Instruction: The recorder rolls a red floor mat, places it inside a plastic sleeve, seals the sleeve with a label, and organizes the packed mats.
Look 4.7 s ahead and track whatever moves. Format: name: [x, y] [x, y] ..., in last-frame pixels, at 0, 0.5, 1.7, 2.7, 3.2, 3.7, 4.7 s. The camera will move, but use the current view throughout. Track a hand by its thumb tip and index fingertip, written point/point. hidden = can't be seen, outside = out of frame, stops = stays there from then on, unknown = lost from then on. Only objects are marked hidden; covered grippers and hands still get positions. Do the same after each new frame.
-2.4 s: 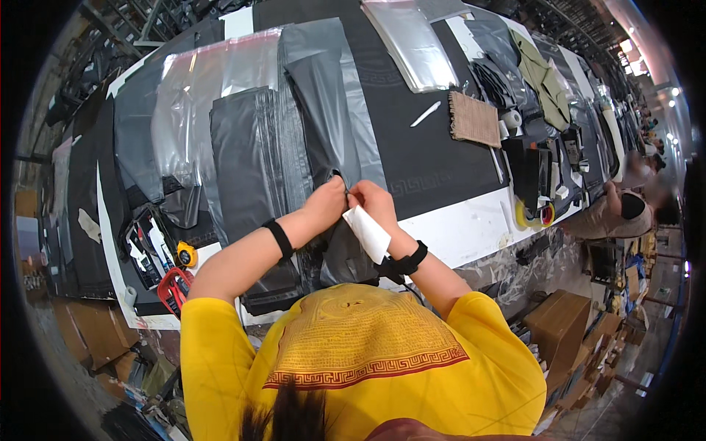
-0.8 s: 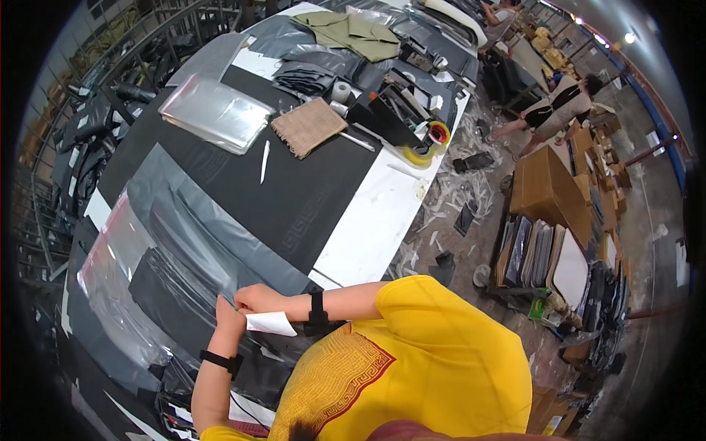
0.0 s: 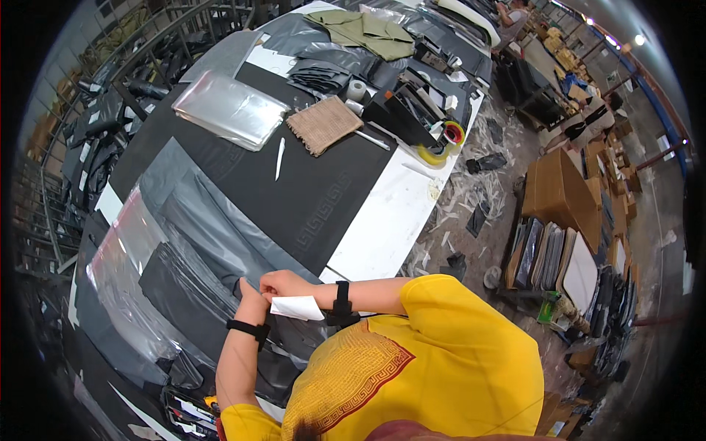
gray plastic-wrapped mat package: [237, 262] [228, 269] [226, 297] [235, 291] [250, 290] [250, 300] [250, 300]
white shipping label: [297, 308] [291, 315] [295, 324] [290, 279] [306, 289] [316, 334] [217, 345]
left hand: [263, 286]/[267, 282] [271, 305]/[260, 293] [235, 332]/[232, 325] [277, 340]/[263, 325] [285, 332]/[257, 314] [296, 349]/[296, 332] [218, 357]/[213, 348]
right hand: [268, 296]/[267, 292] [265, 306]/[264, 303] [261, 319]/[241, 319] [262, 307]/[252, 303] [277, 320]/[272, 319] [297, 360]/[302, 363] [277, 313]/[286, 303]

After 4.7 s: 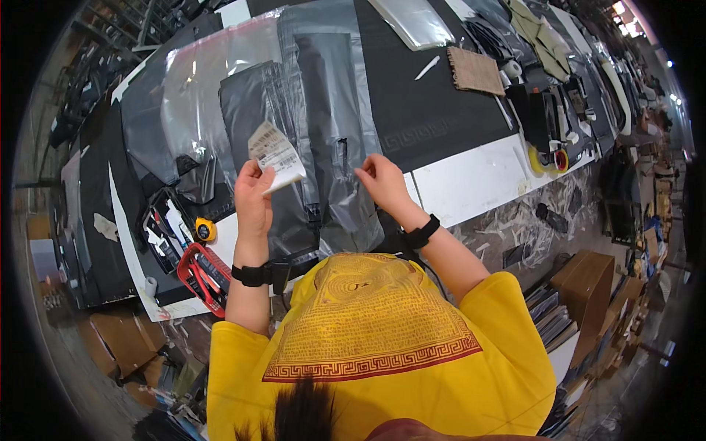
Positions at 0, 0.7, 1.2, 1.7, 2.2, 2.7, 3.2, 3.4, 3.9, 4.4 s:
white shipping label: [277, 157] [292, 167] [316, 159] [300, 164] [332, 162] [334, 168] [335, 174] [339, 172] [336, 163] [338, 152]
left hand: [268, 168]/[269, 159] [288, 173]/[289, 164] [311, 162]/[317, 150] [296, 175]/[293, 158] [330, 176]/[322, 156] [334, 176]/[316, 153] [335, 184]/[314, 152] [322, 191]/[309, 170] [347, 202]/[344, 170] [357, 178]/[344, 146]
right hand: [352, 172]/[364, 171] [338, 166]/[345, 164] [340, 174]/[340, 167] [336, 183]/[332, 161] [338, 191]/[344, 131] [339, 194]/[343, 132] [341, 183]/[342, 132] [345, 185]/[345, 132] [344, 181]/[344, 131] [345, 181]/[368, 128]

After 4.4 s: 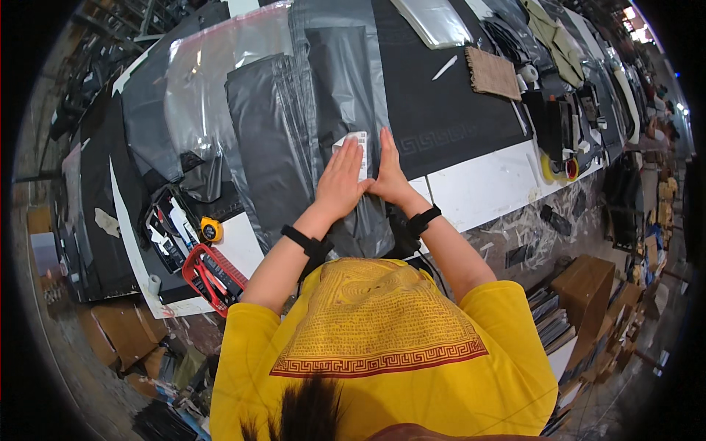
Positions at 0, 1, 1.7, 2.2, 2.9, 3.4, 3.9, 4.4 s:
gray plastic-wrapped mat package: [350, 135] [350, 137] [348, 134] [351, 148] [350, 151] [351, 156] [350, 154] [355, 140]
left hand: [371, 182]/[360, 148] [380, 224]/[385, 196] [370, 265]/[378, 253] [337, 233]/[340, 234] [346, 255]/[352, 240] [343, 259]/[343, 257] [346, 258]/[347, 256] [347, 114]/[325, 106]
right hand: [358, 184]/[385, 130] [354, 168]/[341, 143] [335, 224]/[321, 200] outside outside outside outside [423, 340]/[415, 338]

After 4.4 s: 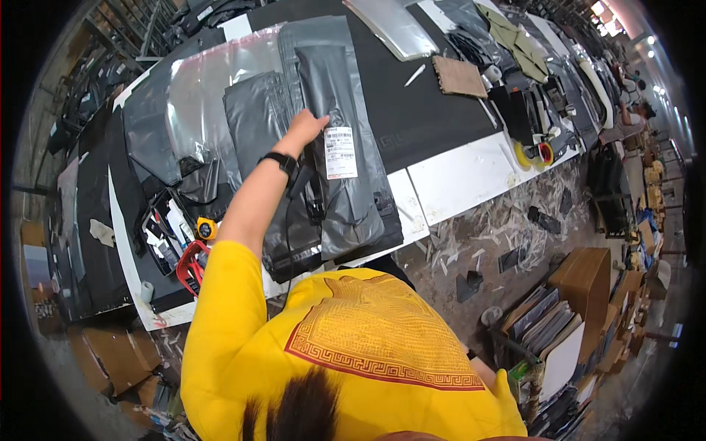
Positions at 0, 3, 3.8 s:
left hand: [329, 119]/[309, 116] [385, 261]/[395, 252] [395, 309]/[396, 305]
right hand: [424, 334]/[416, 334] [455, 356]/[455, 353] [323, 380]/[324, 376]

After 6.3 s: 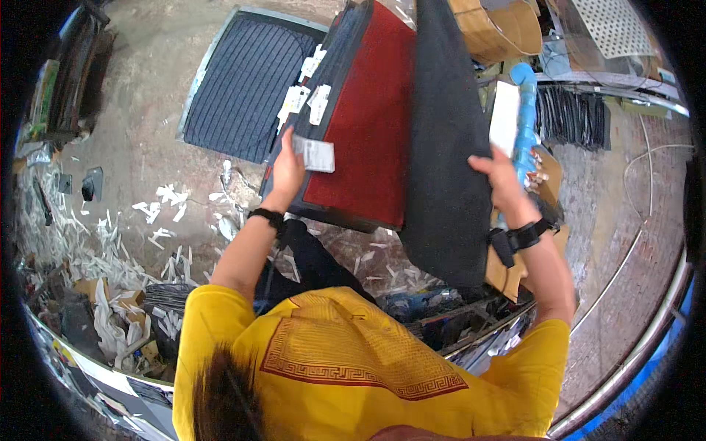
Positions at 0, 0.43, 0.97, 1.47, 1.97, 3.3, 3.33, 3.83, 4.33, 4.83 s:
large red mat with black backing: [447, 154] [512, 230] [158, 273] hidden outside [160, 400] [159, 401] outside [162, 417] [128, 384]
white barcode label: [314, 154] [317, 222] [153, 409] hidden hidden hidden hidden [217, 392] hidden hidden
left hand: [300, 156]/[295, 133] [326, 282]/[317, 245] [183, 413]/[160, 420] [168, 432]/[162, 428] [190, 421]/[191, 417] [194, 406]/[194, 406] [192, 410]/[193, 409] outside [191, 387]/[174, 392] [193, 394]/[176, 397]
right hand: [472, 158]/[471, 140] [680, 181]/[676, 166] unknown

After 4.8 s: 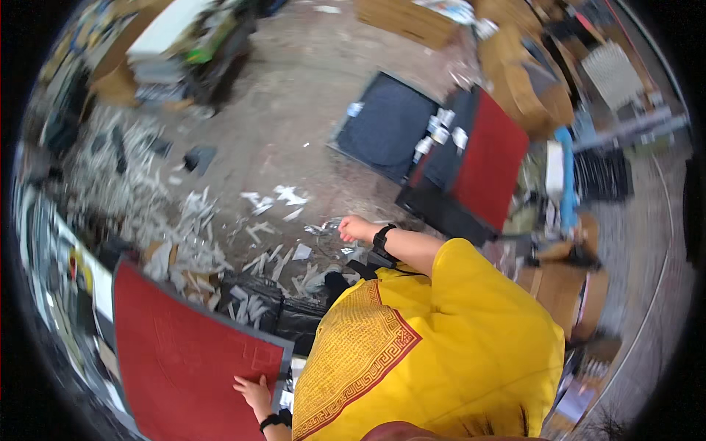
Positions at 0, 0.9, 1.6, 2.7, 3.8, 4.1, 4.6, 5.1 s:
smaller red mat with black backing: [489, 160] [510, 143] [523, 133] [504, 183] [221, 413] [212, 393] [201, 352] [201, 352]
white barcode label: hidden hidden [458, 153] hidden hidden hidden [340, 242] hidden
left hand: [263, 378]/[233, 378] [448, 200]/[436, 191] [452, 151]/[443, 143] [386, 162]/[371, 159] outside/[277, 439] outside [355, 250]/[353, 243] [451, 192]/[439, 181]
right hand: [340, 231]/[338, 232] [467, 218]/[473, 195] [522, 198]/[525, 199] [583, 170]/[569, 169] [275, 343]/[268, 351] [307, 321]/[298, 322] [419, 220]/[415, 218] [470, 179]/[478, 177]

